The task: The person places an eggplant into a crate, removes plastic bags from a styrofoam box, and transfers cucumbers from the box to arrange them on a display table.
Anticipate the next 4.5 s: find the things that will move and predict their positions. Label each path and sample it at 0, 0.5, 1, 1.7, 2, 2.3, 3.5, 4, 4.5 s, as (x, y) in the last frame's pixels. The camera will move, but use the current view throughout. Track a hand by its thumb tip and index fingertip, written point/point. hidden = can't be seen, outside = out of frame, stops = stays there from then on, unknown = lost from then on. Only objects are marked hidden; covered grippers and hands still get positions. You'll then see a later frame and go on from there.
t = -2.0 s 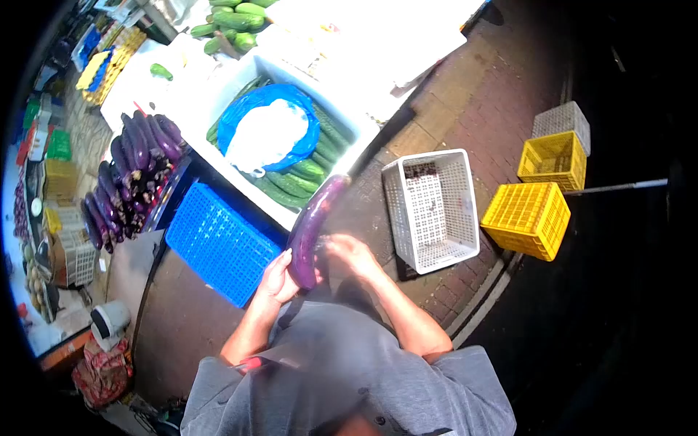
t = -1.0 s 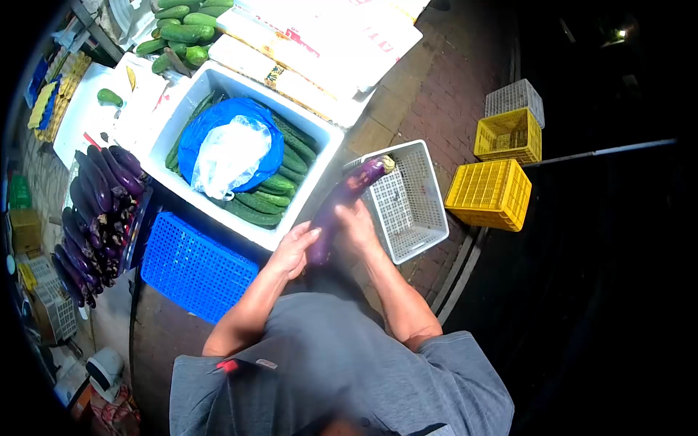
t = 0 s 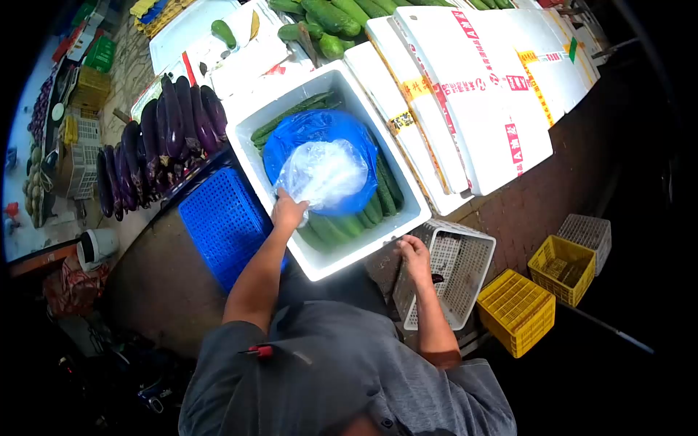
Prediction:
clear whitish plastic bag: (322, 174) (327, 176) (333, 179) (332, 213) (320, 211) (287, 203) (216, 208) (212, 203) (207, 208)
blue plastic bag: (323, 133) (323, 133) (323, 133) (323, 133) (323, 133) (323, 133) (308, 128) (316, 124) (311, 120)
left hand: (305, 203)/(280, 191) (302, 191)/(301, 191) (318, 190)/(321, 182) (332, 223)/(328, 218) (315, 224)/(312, 209) (269, 217)/(272, 208) (194, 227)/(197, 219) (186, 229)/(190, 226) (186, 233)/(188, 232)
right hand: (403, 242)/(402, 239) (364, 240)/(365, 239) (352, 237)/(372, 217) (343, 227)/(339, 224) (323, 234)/(321, 219) (364, 206)/(372, 195) (362, 131)/(357, 131) (323, 138)/(326, 137) (319, 137)/(327, 133)

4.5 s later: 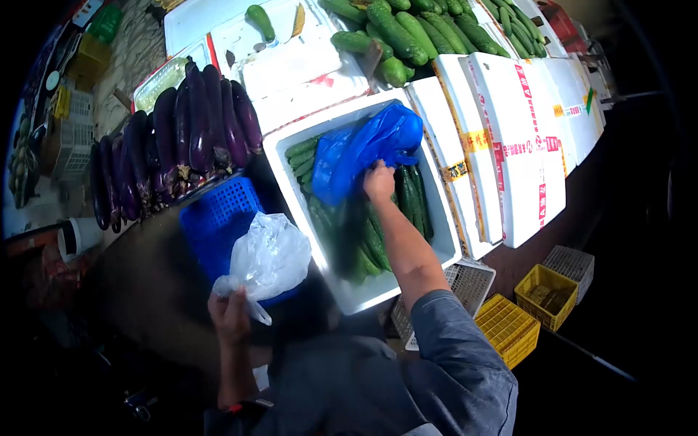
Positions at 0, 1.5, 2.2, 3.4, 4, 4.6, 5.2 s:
clear whitish plastic bag: (267, 258) (265, 242) (276, 330) (270, 431) hidden hidden hidden
blue plastic bag: (362, 148) (409, 234) (391, 255) (399, 275) (395, 279) (428, 284) (442, 268)
left hand: (237, 287)/(239, 285) (226, 277)/(227, 268) (261, 394)/(256, 389) outside (309, 385)/(308, 379) (438, 293)/(438, 278) (448, 270)/(439, 268)
right hand: (369, 169)/(376, 165) (530, 209)/(523, 196) (430, 209)/(429, 203) (435, 250)/(433, 249) (437, 261)/(435, 250) (457, 271)/(459, 263) (446, 270)/(448, 263)

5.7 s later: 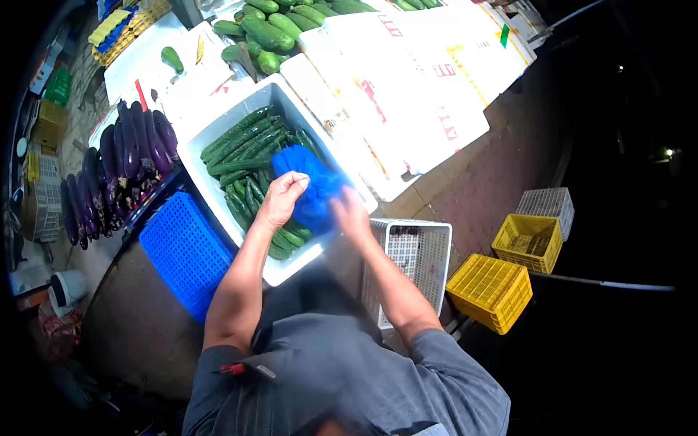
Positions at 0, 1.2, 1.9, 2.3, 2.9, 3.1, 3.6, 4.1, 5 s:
blue plastic bag: (311, 185) (321, 180) (340, 202) (389, 289) (445, 432) outside (458, 434) (442, 415) (433, 394)
left hand: (304, 181)/(306, 186) (302, 199)/(302, 194) (296, 185)/(307, 179) (383, 279)/(388, 274) outside outside outside outside (463, 412)/(457, 411)
right hand: (337, 197)/(342, 189) (344, 168)/(343, 171) (396, 259)/(412, 234) (440, 362)/(450, 354) outside (337, 423)/(334, 420) (291, 404)/(289, 398) (394, 425)/(395, 425) (434, 432)/(433, 432)

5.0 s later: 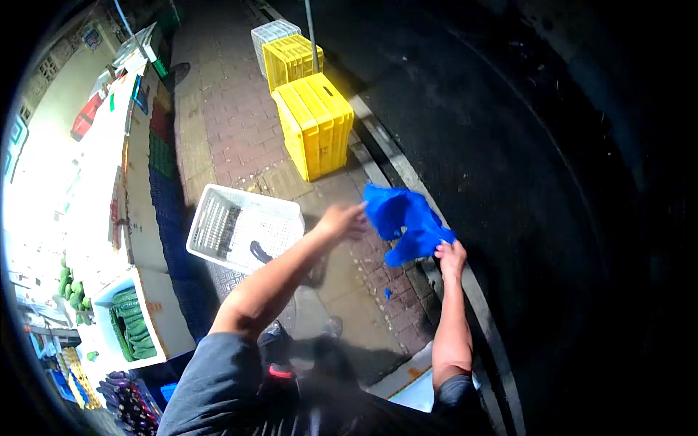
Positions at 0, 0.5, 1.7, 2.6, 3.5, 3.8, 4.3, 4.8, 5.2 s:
blue plastic bag: (406, 223) (435, 244) (294, 98) stops
styrofoam box of cucumbers: (131, 322) (131, 322) (131, 322) (131, 322) (131, 327) (133, 328) (136, 328) (140, 328) (148, 329)
left hand: (361, 206)/(362, 216) (227, 344)/(229, 349) (233, 336)/(239, 338) (160, 366)/(166, 365) (145, 358)/(152, 368) (135, 358)/(141, 367) (139, 361)/(143, 370) (147, 364)/(150, 371) (158, 365)/(162, 373)
right hand: (452, 241)/(451, 243) (453, 214)/(450, 214) (268, 205)/(270, 202) (186, 287)/(189, 286) (143, 292)/(148, 290) (149, 293)/(151, 286) (152, 290)/(155, 285) (156, 292)/(162, 283) (169, 292)/(170, 282)

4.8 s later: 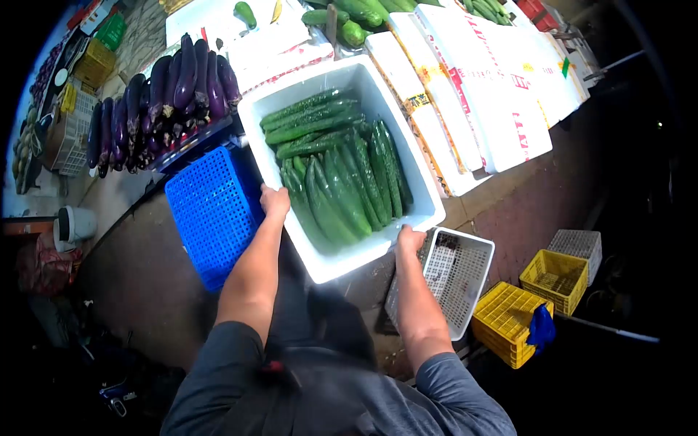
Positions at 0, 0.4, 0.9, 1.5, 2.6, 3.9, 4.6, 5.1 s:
styrofoam box of cucumbers: (338, 168) (340, 188) (338, 183) (343, 190) (360, 225) (360, 234) stops
left hand: (281, 189)/(266, 186) (289, 220)/(271, 215) (266, 161)/(241, 148) (269, 127)/(256, 125) (282, 167)/(278, 161) (315, 231)/(322, 228) (303, 235)/(311, 235) (286, 231)/(295, 235)
right hand: (406, 224)/(416, 230) (408, 250)/(419, 248) (393, 259)/(403, 268) (394, 261)/(403, 268) (353, 265)/(357, 266) (205, 249)/(205, 251) (166, 222)/(166, 223) (155, 206)/(156, 208)

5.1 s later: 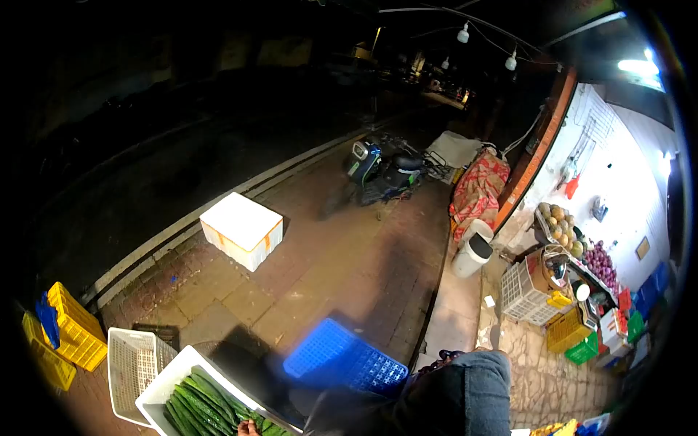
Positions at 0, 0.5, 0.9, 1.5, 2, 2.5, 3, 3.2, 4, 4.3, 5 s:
left hand: (253, 423)/(249, 421) outside outside outside outside outside outside outside outside outside (188, 431)/outside
right hand: (365, 387)/(366, 384) (368, 390)/(367, 386) (334, 391)/(333, 388) (321, 385)/(328, 385) (323, 393)/(328, 391) (320, 388)/(322, 388) (271, 397)/(272, 400) (225, 422)/(228, 424) (215, 426)/(224, 421) (209, 427)/(219, 424) (201, 422)/(215, 426)

